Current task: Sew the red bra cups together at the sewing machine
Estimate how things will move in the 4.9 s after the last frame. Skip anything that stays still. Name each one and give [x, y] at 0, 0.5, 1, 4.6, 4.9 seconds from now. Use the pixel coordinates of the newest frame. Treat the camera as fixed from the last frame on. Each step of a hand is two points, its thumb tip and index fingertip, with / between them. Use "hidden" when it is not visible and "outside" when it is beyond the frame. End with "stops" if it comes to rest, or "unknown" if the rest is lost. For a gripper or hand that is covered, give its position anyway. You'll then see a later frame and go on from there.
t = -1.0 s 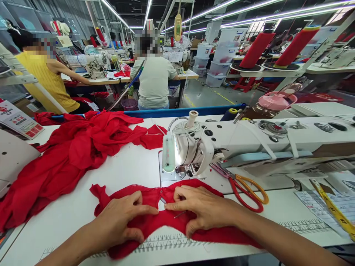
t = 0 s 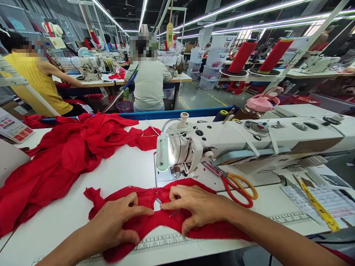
red bra: [157, 205] [157, 206] [157, 206] outside [192, 251]
thin metal pick: [174, 214] [174, 214] [174, 213] outside outside
right hand: [181, 237]/[162, 211] [181, 236]/[162, 212] [181, 235]/[161, 211] outside [247, 217]/[245, 224]

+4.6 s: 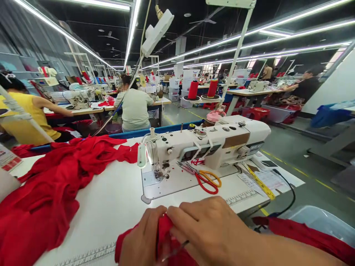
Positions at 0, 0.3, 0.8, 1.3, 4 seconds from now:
red bra: [165, 233] [163, 216] [148, 203] [150, 205] [143, 206]
thin metal pick: [175, 252] [176, 247] [177, 241] [178, 237] hidden
right hand: [176, 222]/[178, 228] [201, 190]/[199, 195] [191, 212]/[185, 211] [179, 224]/[166, 220] unknown

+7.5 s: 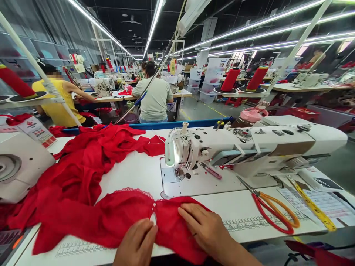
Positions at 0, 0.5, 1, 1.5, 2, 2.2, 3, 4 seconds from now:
red bra: [155, 216] [165, 210] [164, 206] stops
thin metal pick: hidden [185, 235] [180, 214] [180, 211] hidden hidden hidden hidden
left hand: [148, 239]/[158, 230] [161, 225]/[168, 222] [157, 226]/[163, 212] [153, 229]/[163, 211] [153, 237]/[162, 209] [155, 236]/[162, 210] [156, 241]/[162, 211] [155, 243]/[162, 211]
right hand: [195, 216]/[181, 209] [181, 219]/[169, 223] [176, 228]/[167, 212] [179, 224]/[165, 199] [183, 226]/[167, 202] [184, 226]/[166, 201] stops

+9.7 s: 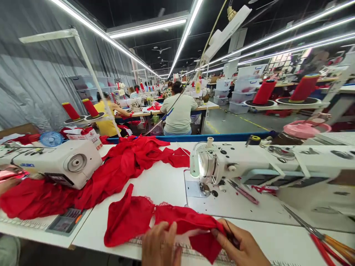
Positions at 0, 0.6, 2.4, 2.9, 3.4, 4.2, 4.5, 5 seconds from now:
red bra: [155, 220] [199, 199] hidden hidden [202, 215] [202, 220] stops
thin metal pick: [229, 229] hidden hidden hidden outside hidden hidden [198, 209]
left hand: [172, 241]/[175, 224] [135, 200]/[141, 197] unknown
right hand: [211, 227]/[219, 240] [309, 238]/[286, 217] unknown

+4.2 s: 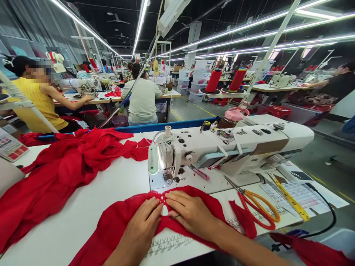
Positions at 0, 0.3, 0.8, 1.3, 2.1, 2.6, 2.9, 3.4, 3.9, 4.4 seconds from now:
thin metal pick: hidden hidden [161, 199] [169, 196] hidden hidden [177, 209] [178, 210] hidden hidden
left hand: [158, 214]/[164, 204] [156, 215]/[162, 204] [162, 219]/[166, 209] [159, 219]/[166, 209] [157, 209]/[159, 195] [157, 218]/[157, 196] [151, 224]/[157, 198] [146, 233]/[158, 198] [141, 254]/[159, 198] [138, 254]/[158, 198]
right hand: [170, 210]/[164, 200] [169, 207]/[164, 203] [169, 197]/[166, 199] [180, 190]/[171, 189] [167, 213]/[164, 197] [170, 223]/[165, 198] [176, 228]/[165, 196] [184, 233]/[164, 196] stops

